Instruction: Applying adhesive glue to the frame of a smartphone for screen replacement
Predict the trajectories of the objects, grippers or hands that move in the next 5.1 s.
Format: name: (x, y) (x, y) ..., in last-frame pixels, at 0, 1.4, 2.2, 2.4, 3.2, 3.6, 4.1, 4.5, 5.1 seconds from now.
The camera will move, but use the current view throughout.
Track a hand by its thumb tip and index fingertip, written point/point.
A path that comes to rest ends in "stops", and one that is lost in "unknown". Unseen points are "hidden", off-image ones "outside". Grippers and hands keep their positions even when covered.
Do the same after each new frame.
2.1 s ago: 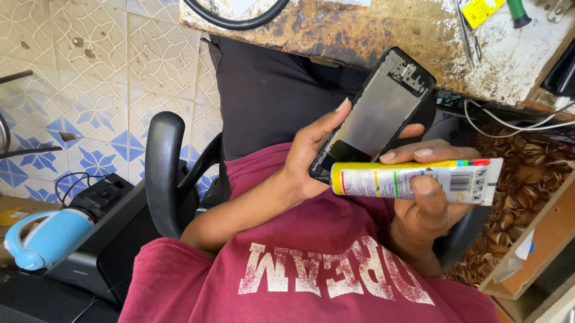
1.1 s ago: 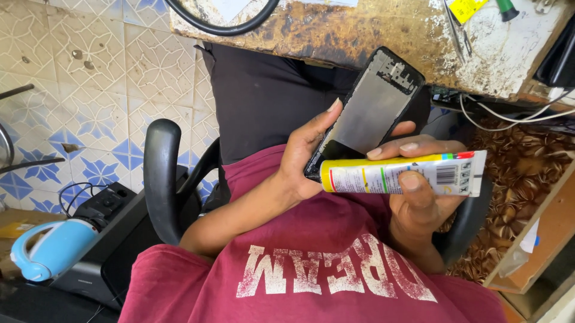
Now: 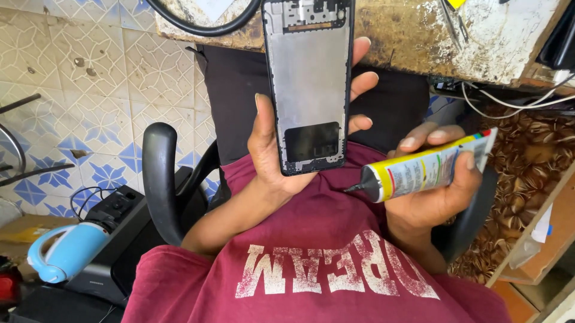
black smartphone frame with silver plate: (310, 81) (289, 76) (297, 79) (300, 80) (305, 82) (306, 83) (307, 85) stops
yellow and white glue tube: (426, 168) (416, 185) (417, 182) (417, 181) (424, 180) stops
left hand: (257, 96)/(329, 37) (252, 106)/(307, 30) (265, 110)/(319, 37) (267, 112)/(319, 41) (277, 113)/(325, 40) (278, 112)/(327, 42) (278, 116)/(327, 43) (280, 114)/(328, 44) (286, 116)/(328, 46)
right hand: (468, 156)/(432, 143) (437, 183)/(431, 171) (436, 180)/(429, 169) (435, 178)/(428, 168) (442, 173)/(436, 165) stops

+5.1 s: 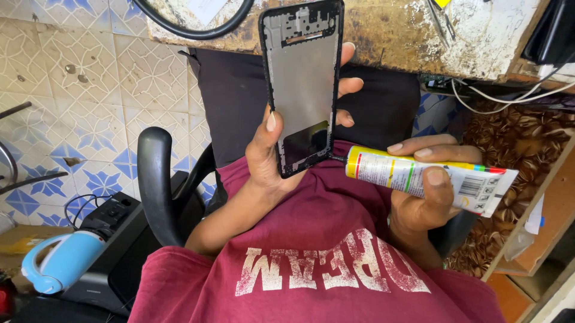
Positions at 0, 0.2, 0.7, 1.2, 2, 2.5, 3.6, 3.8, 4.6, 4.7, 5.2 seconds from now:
black smartphone frame with silver plate: (303, 87) (301, 86) (295, 84) (295, 83) (295, 82) (296, 82) (292, 89) (293, 96) (357, 109) (379, 112) (382, 127)
yellow and white glue tube: (420, 178) (422, 177) (416, 181) (414, 179) (413, 179) (411, 180) (397, 113) (385, 106) (432, 78) (457, 79) (477, 91)
left hand: (280, 117)/(318, 48) (279, 117)/(317, 47) (276, 111)/(308, 42) (276, 108)/(308, 41) (277, 108)/(307, 41) (279, 106)/(309, 40) (233, 107)/(305, 44) (241, 121)/(295, 49) (320, 160)/(338, 102) (295, 158)/(352, 101) (299, 98)/(356, 94)
right hand: (435, 170)/(431, 161) (436, 171)/(433, 162) (431, 179)/(427, 167) (428, 177)/(424, 165) (427, 176)/(422, 164) (425, 176)/(421, 166) (430, 125)/(413, 101) (426, 127)/(401, 92) (472, 120)/(454, 71) (500, 116)/(481, 67) (520, 121)/(495, 75)

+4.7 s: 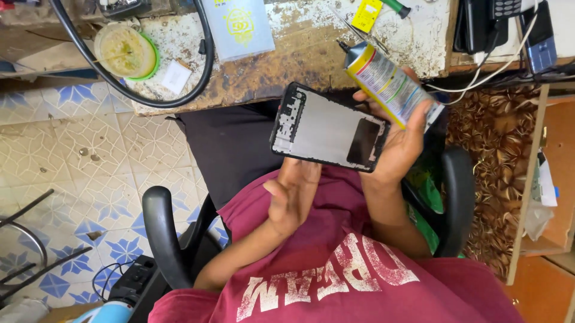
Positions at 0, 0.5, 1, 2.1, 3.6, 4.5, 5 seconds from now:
black smartphone frame with silver plate: (330, 128) (336, 140) (331, 169) (304, 140) stops
yellow and white glue tube: (389, 86) (404, 92) (420, 97) (415, 150) (411, 149) (406, 150) (403, 149)
left hand: (267, 183)/(306, 125) (261, 133)/(310, 118) (247, 152)/(316, 143) (219, 144)/(298, 107) (223, 153)/(302, 114) stops
right hand: (431, 108)/(406, 71) (442, 109)/(417, 75) (457, 114)/(436, 77) (418, 154)/(435, 137) (410, 149)/(429, 135) (404, 151)/(423, 136) (400, 151)/(419, 137)

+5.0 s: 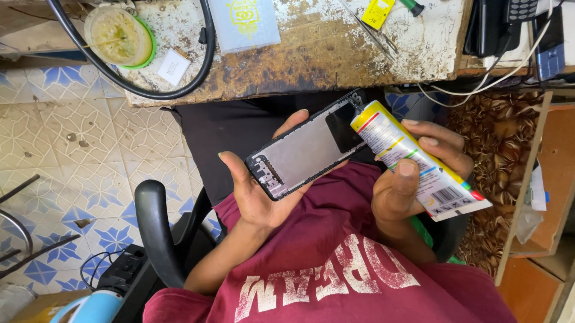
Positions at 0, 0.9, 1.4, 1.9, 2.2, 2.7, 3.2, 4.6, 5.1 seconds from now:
yellow and white glue tube: (411, 160) (407, 163) (399, 172) (413, 163) (409, 161) (409, 160) (406, 162) (413, 154) (403, 164)
left hand: (222, 153)/(304, 114) (224, 150)/(304, 112) (220, 148)/(301, 109) (228, 146)/(306, 112) (228, 148)/(308, 113) (229, 149)/(308, 113) (231, 148)/(310, 113) (233, 146)/(311, 113) (227, 148)/(307, 108)
right hand: (409, 162)/(429, 148) (408, 166)/(426, 149) (406, 178)/(416, 158) (414, 158)/(428, 146) (410, 157)/(424, 144) (410, 156)/(424, 144) (407, 157)/(421, 144) (418, 156)/(424, 129) (406, 164)/(413, 144)

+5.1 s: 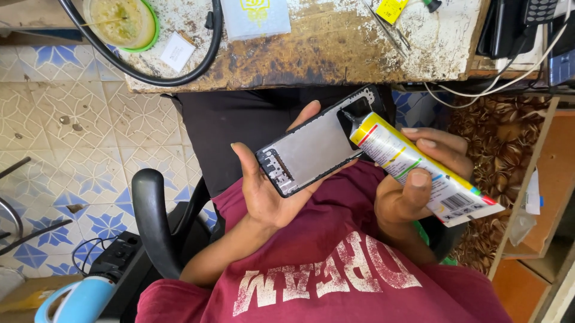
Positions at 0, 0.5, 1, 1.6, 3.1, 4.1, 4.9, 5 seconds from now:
yellow and white glue tube: (417, 168) (410, 162) (411, 160) (417, 159) (408, 164) (414, 164) (407, 167) (405, 169)
right hand: (422, 169)/(428, 148) (414, 161)/(423, 142) (414, 161)/(423, 141) (420, 160)/(430, 141) (410, 163)/(420, 143) (417, 162)/(426, 142) (410, 168)/(417, 148) (408, 168)/(415, 148)

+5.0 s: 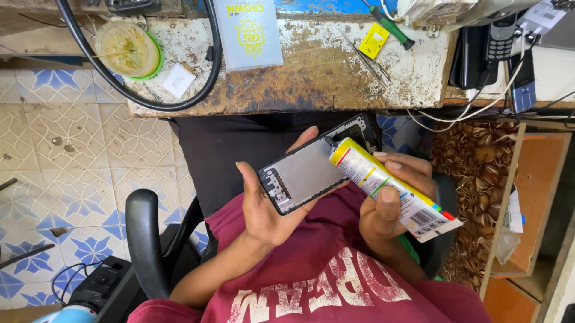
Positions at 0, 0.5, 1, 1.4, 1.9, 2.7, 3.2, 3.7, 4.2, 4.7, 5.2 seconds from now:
yellow and white glue tube: (387, 188) (386, 187) (383, 190) (384, 189) (383, 188) (374, 191) (373, 193) (371, 196) (364, 200) stops
right hand: (390, 187)/(395, 169) (388, 188)/(394, 168) (384, 189)/(392, 169) (386, 188)/(392, 169) (384, 188)/(391, 168) (376, 192)/(380, 172) (375, 193)/(380, 173) (373, 196)/(378, 176) (366, 201)/(370, 180) stops

